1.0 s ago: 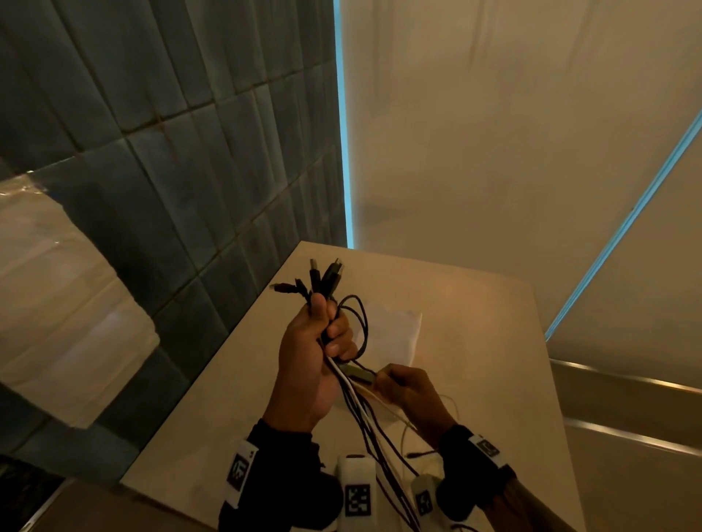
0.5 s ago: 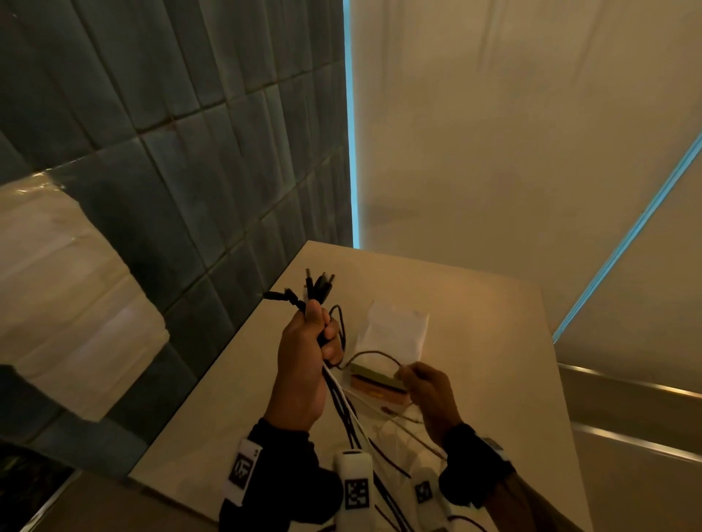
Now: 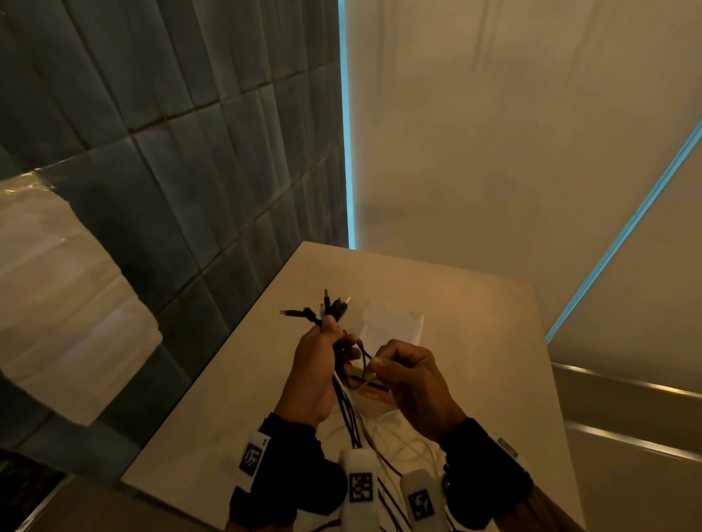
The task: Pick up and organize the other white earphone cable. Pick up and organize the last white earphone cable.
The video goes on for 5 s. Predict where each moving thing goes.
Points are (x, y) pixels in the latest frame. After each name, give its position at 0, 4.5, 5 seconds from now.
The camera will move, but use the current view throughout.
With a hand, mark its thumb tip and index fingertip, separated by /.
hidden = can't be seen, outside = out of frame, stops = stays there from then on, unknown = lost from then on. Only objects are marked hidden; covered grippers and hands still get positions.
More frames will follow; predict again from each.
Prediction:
bundle of black and white cables: (336, 353) (375, 330) (383, 344)
white earphone cable: (404, 448) (404, 448) (450, 415)
left hand: (329, 317)/(346, 325) (370, 287)/(380, 309) (386, 304)/(396, 325)
right hand: (369, 365)/(375, 372) (543, 481)/(556, 503) (463, 419)/(470, 425)

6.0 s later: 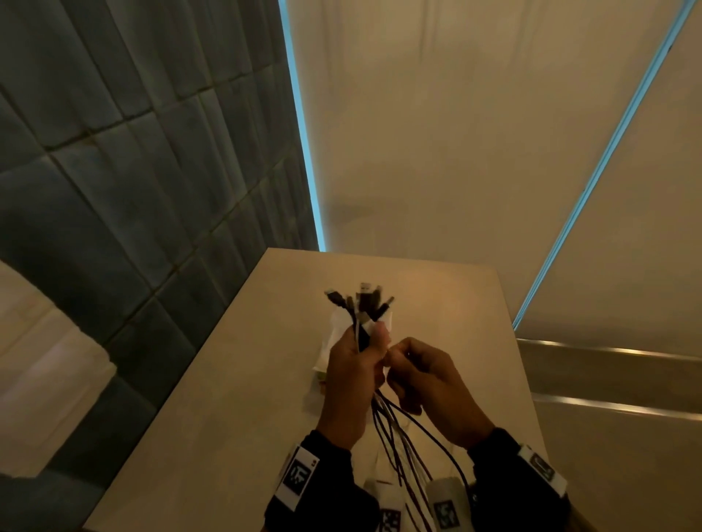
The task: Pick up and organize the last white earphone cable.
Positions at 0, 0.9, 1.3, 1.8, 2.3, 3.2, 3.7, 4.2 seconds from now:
bundle of black and white cables: (367, 353) (291, 338) (320, 360) (302, 342) (249, 341) hidden hidden hidden
white earphone cable: (392, 378) (358, 416) (362, 366) (342, 421) (335, 461) hidden hidden hidden
left hand: (383, 323)/(392, 333) (283, 297)/(299, 325) (316, 317)/(345, 328) (294, 299)/(305, 332) (238, 298)/(253, 328) unknown
right hand: (397, 352)/(390, 371) (391, 408)/(389, 426) (385, 352)/(382, 365) (389, 386)/(391, 407) (422, 449)/(424, 471) unknown

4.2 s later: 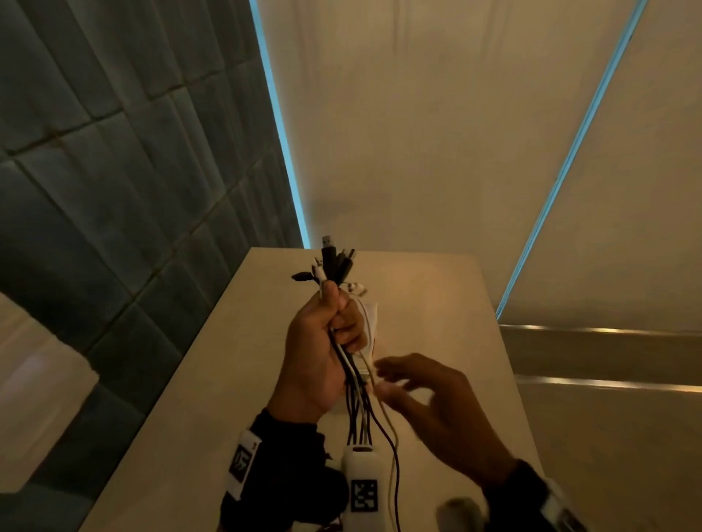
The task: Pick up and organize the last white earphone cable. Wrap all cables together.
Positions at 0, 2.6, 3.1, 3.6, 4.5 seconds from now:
bundle of black and white cables: hidden (376, 288) (345, 311) (396, 391) (363, 357)

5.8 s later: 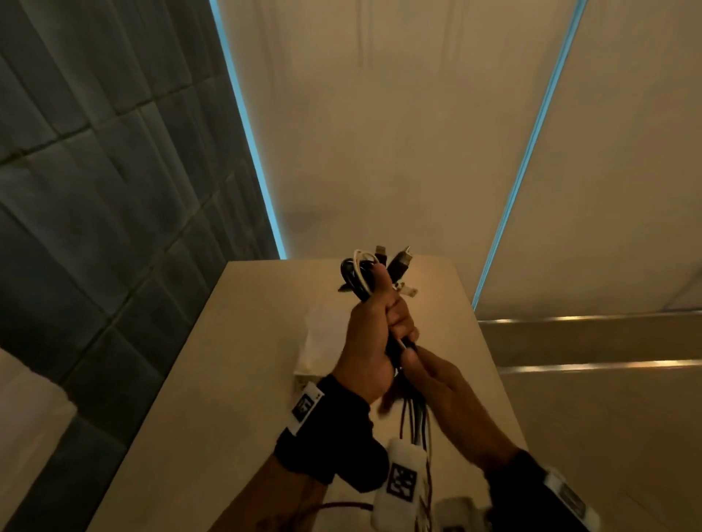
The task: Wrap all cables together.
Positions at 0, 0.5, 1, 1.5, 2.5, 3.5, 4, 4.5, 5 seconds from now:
bundle of black and white cables: (384, 307) (326, 300) (374, 356) (393, 381) (367, 343) (352, 259) (320, 309) (377, 376) (365, 370)
left hand: (382, 266)/(386, 309) (321, 247)/(324, 288) (410, 347)/(421, 354) (422, 373)/(438, 380) (373, 310)/(395, 331) (368, 223)/(373, 249) (349, 284)/(330, 304) (419, 391)/(427, 350) (404, 358)/(401, 370)
right hand: (409, 352)/(386, 370) (443, 417)/(456, 448) (440, 302)/(451, 315) (410, 309)/(414, 314) (366, 357)/(371, 348) (377, 334)/(370, 364) (433, 373)/(447, 402) (396, 319)/(400, 330) (416, 324)/(423, 344)

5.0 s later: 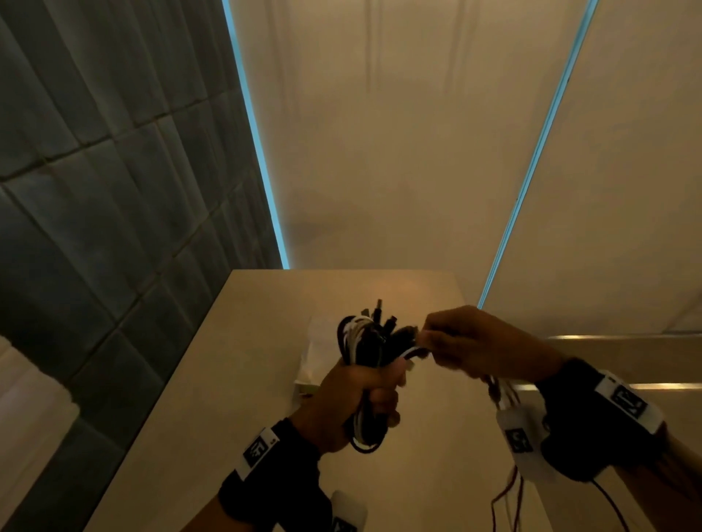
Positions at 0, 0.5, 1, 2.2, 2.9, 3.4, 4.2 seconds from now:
bundle of black and white cables: (369, 378) (362, 366) (360, 343) (345, 349) (367, 377) (332, 357) (311, 311)
left hand: (408, 368)/(404, 380) (389, 331)/(386, 356) (381, 312)/(401, 315) (367, 318)/(364, 335) (406, 366)/(411, 371) (353, 319)/(343, 348) (319, 280)/(320, 292)
right hand: (419, 335)/(426, 355) (432, 339)/(423, 351) (375, 368)/(358, 330) (405, 353)/(416, 377) (402, 324)/(403, 320) (429, 290)/(419, 309) (386, 376)/(376, 392)

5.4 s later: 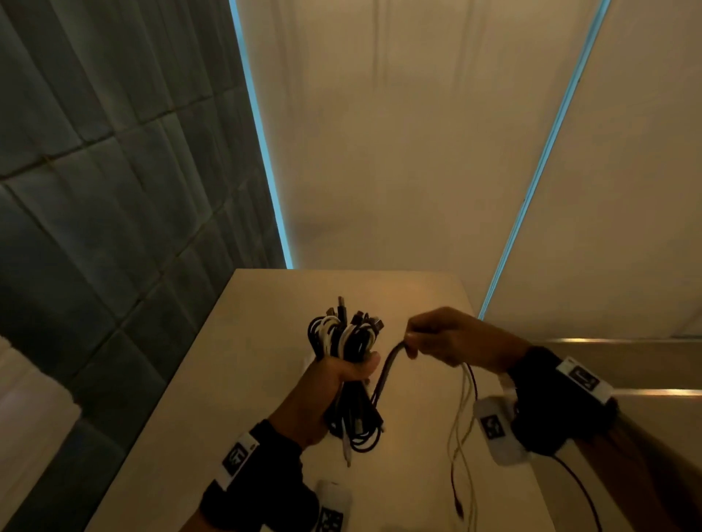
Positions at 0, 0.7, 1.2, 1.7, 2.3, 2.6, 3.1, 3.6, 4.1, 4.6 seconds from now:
bundle of black and white cables: (349, 378) (339, 371) (360, 369) (328, 349) (336, 355) (363, 372) (361, 387) (334, 377) (357, 369) (318, 356)
left hand: (384, 356)/(383, 364) (365, 345)/(357, 365) (362, 321)/(393, 339) (349, 322)/(341, 329) (373, 341)/(355, 345) (396, 376)/(397, 363) (400, 383)/(401, 381) (365, 350)/(354, 369) (376, 328)/(386, 337) (343, 335)/(335, 346)
right hand: (406, 336)/(413, 357) (395, 320)/(388, 338) (366, 340)/(365, 345) (381, 350)/(382, 361) (395, 404)/(412, 433) (396, 348)/(407, 367) (388, 340)/(397, 334) (437, 333)/(431, 348) (368, 360)/(363, 367) (385, 379)/(379, 385)

